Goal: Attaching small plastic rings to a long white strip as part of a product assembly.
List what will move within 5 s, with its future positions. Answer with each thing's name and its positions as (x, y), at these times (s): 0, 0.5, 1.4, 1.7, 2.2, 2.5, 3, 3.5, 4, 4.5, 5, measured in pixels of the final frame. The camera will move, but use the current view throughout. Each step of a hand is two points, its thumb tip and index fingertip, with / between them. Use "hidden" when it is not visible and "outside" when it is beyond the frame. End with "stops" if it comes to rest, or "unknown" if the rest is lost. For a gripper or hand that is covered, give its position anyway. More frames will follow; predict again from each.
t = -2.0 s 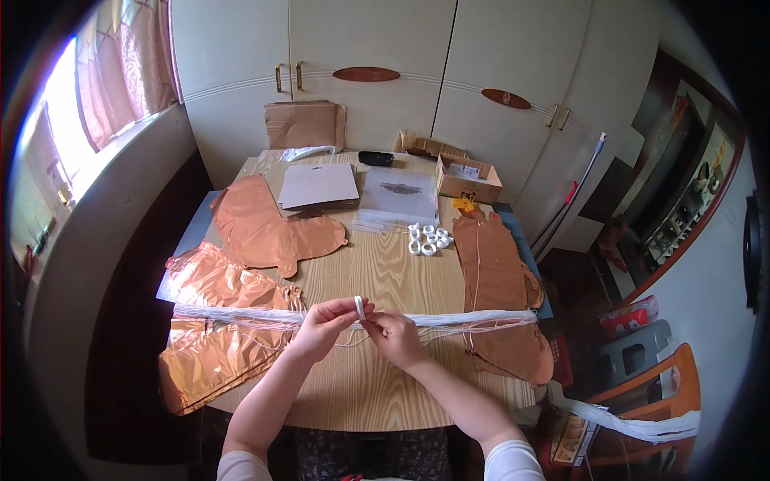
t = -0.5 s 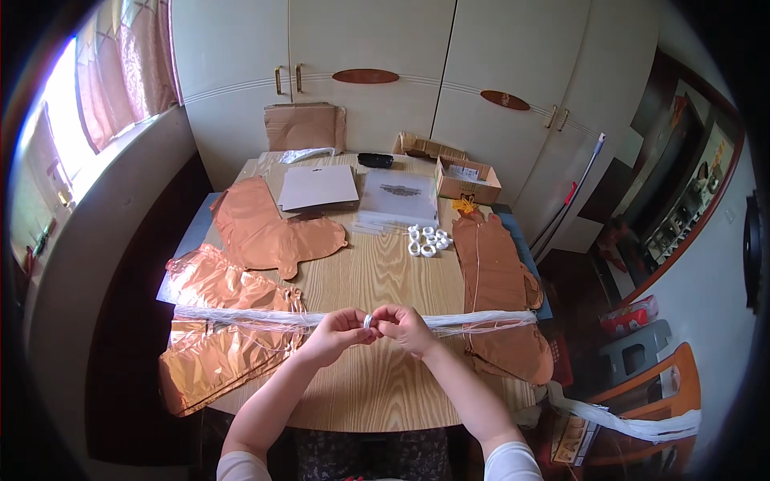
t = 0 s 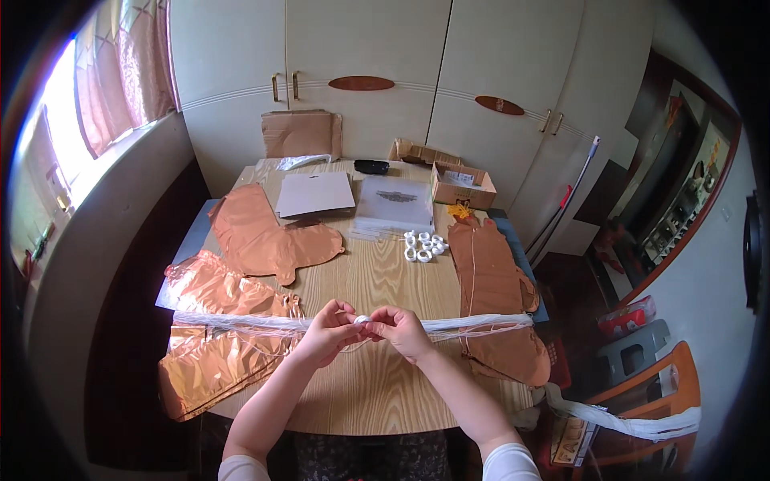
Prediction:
white string coil: (361, 321) (443, 267) (435, 257) stops
white string coil: hidden hidden hidden (363, 336) (365, 337) (367, 328) (362, 329) (371, 327) (362, 312) (353, 331) (357, 335)
left hand: (358, 323)/(353, 310) (357, 319)/(355, 313) (350, 315)/(350, 312) (355, 337)/(353, 331) (364, 348)/(363, 338) (365, 332)/(369, 331) (329, 306)/(338, 306) (357, 332)/(368, 336) (354, 324)/(364, 319) (349, 322)/(348, 322) (346, 323)/(349, 333)
right hand: (370, 323)/(368, 321) (444, 262)/(444, 262) (433, 263)/(435, 260) (375, 334)/(371, 334) (373, 334)/(372, 329) (371, 344)/(368, 322) (377, 319)/(373, 327) (382, 320)/(378, 322) (362, 347)/(362, 345) (375, 335)/(373, 339) (381, 324)/(381, 327)

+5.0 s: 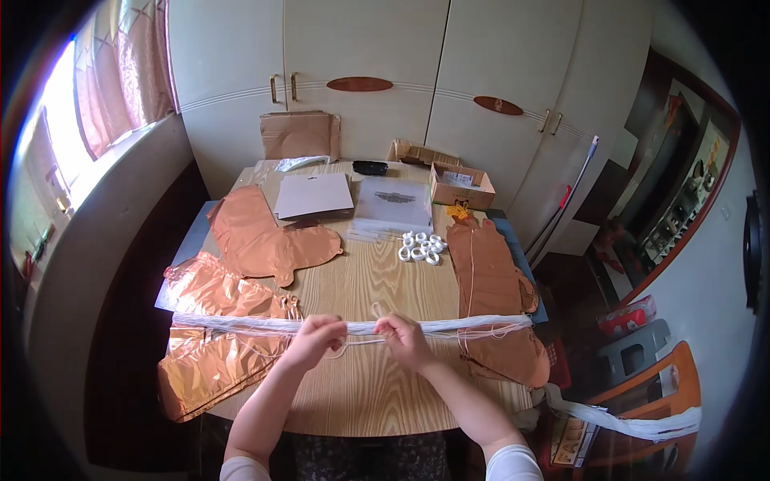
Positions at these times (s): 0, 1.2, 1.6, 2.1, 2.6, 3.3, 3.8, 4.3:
white string coil: (355, 337) (342, 314) (345, 302) (360, 341) (336, 300) (368, 332) (353, 317) (350, 314)
left hand: (343, 325)/(346, 335) (335, 319)/(345, 324) (331, 300)/(347, 306) (355, 339)/(360, 342) (335, 309)/(341, 299) (365, 337)/(371, 338) (342, 313)/(347, 318) (339, 311)/(346, 316)
right hand: (379, 325)/(379, 329) (366, 340)/(368, 338) (370, 340)/(367, 341) (379, 334)/(377, 332) (378, 353)/(363, 341) (376, 326)/(378, 325) (362, 338)/(357, 332) (367, 336)/(368, 333)

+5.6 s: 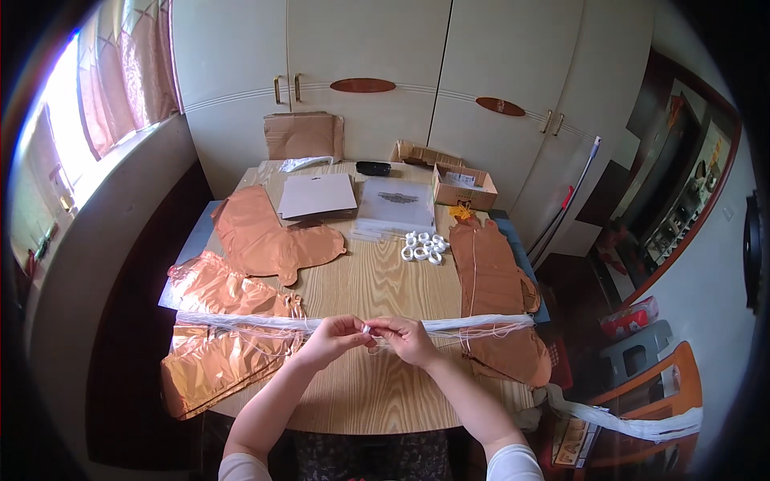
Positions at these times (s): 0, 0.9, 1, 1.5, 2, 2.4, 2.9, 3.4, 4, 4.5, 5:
white string coil: (367, 329) (365, 334) (364, 333) (365, 321) (426, 238) stops
white string coil: hidden hidden hidden hidden hidden hidden (368, 337) (387, 324) (366, 318) (355, 324) (344, 331)
left hand: (367, 335)/(368, 335) (363, 336)/(367, 335) (363, 334)/(366, 334) (352, 320)/(350, 313) (345, 312)/(346, 311) (345, 312)/(346, 310) (355, 339)/(356, 333) (370, 343)/(371, 326) (338, 314)/(348, 321) (338, 317)/(343, 319) (319, 294)/(329, 277)
right hand: (376, 331)/(370, 325) (374, 338)/(362, 326) (372, 337)/(362, 326) (375, 319)/(372, 316) (430, 235)/(431, 234) (437, 231)/(433, 226) (382, 351)/(382, 347) (414, 301)/(412, 299) (397, 311)/(395, 303) (371, 335)/(363, 329) (376, 346)/(368, 352)

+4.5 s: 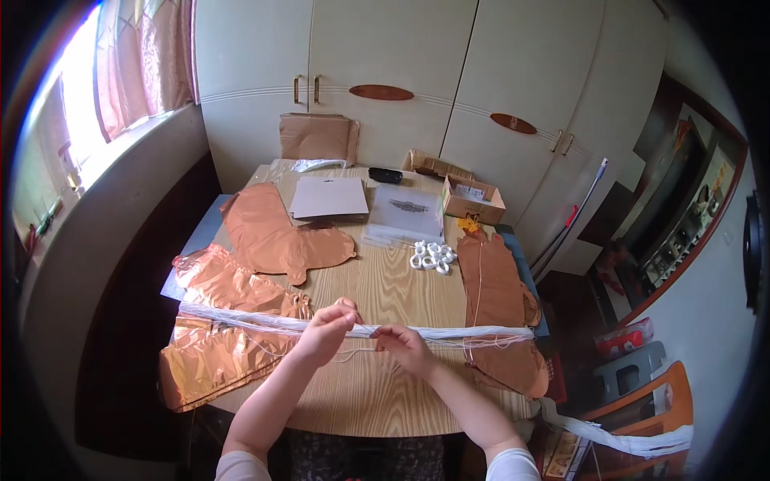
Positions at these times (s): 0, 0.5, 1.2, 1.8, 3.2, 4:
white string coil: (365, 327) (353, 333) (358, 324) (349, 297) (368, 315) (376, 344)
left hand: (349, 319)/(354, 321) (332, 295)/(342, 279) (325, 326)/(337, 338) (339, 302)/(357, 304) (359, 317)/(371, 323) (369, 342)/(380, 344)
right hand: (380, 339)/(371, 332) (384, 349)/(376, 355) (421, 311)/(414, 319) (374, 345)/(369, 349) (372, 354)/(369, 355) (386, 338)/(385, 337)

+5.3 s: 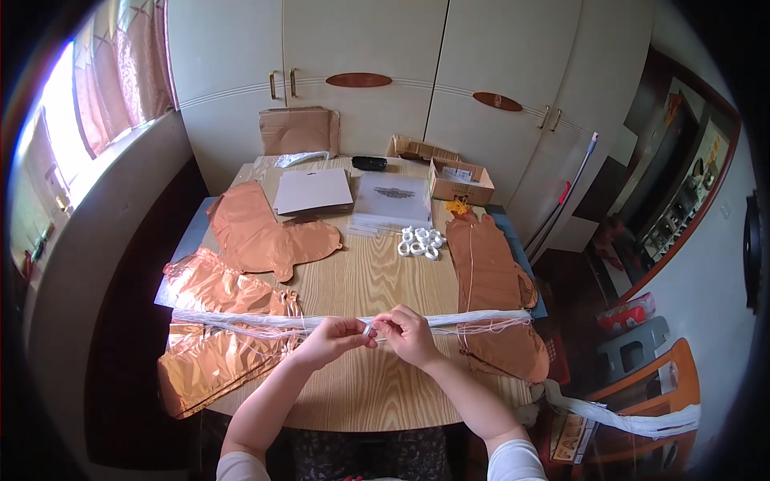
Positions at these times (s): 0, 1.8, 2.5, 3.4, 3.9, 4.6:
white string coil: (368, 329) (365, 317) (367, 331) (367, 333) (431, 241) (423, 239)
left hand: (368, 337)/(373, 336) (364, 326)/(372, 313) (369, 337)/(375, 335) (358, 335)/(354, 321) (341, 310)/(338, 306) (340, 305)/(338, 305)
right hand: (377, 324)/(377, 319) (373, 330)/(377, 328) (377, 340)/(370, 330) (379, 327)/(379, 325) (430, 241)/(432, 244) (432, 244)/(422, 234)

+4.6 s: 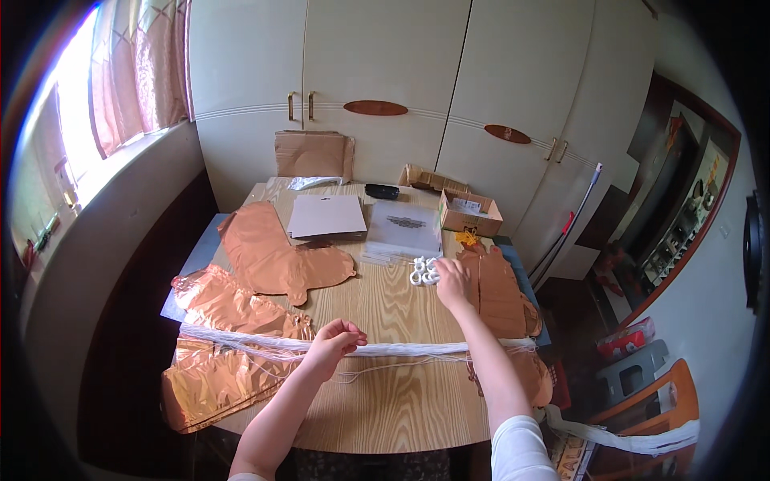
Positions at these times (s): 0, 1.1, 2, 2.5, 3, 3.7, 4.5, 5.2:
white string strand: hidden (361, 370) (365, 365) (366, 363) (369, 359) (367, 348) (364, 329) (358, 337)
left hand: (356, 331)/(353, 331) (352, 363)/(351, 357) (357, 370)/(354, 364) (359, 369)/(353, 363) (356, 370)/(351, 363) (365, 343)/(370, 345) (353, 337)/(365, 331) (345, 341)/(355, 342)
right hand: (443, 273)/(434, 263) (369, 370)/(373, 367) (374, 368)/(375, 363) (372, 363)/(374, 363) (381, 355)/(384, 359) (376, 364)/(366, 353) (377, 361)/(376, 361) (377, 360)/(377, 359)

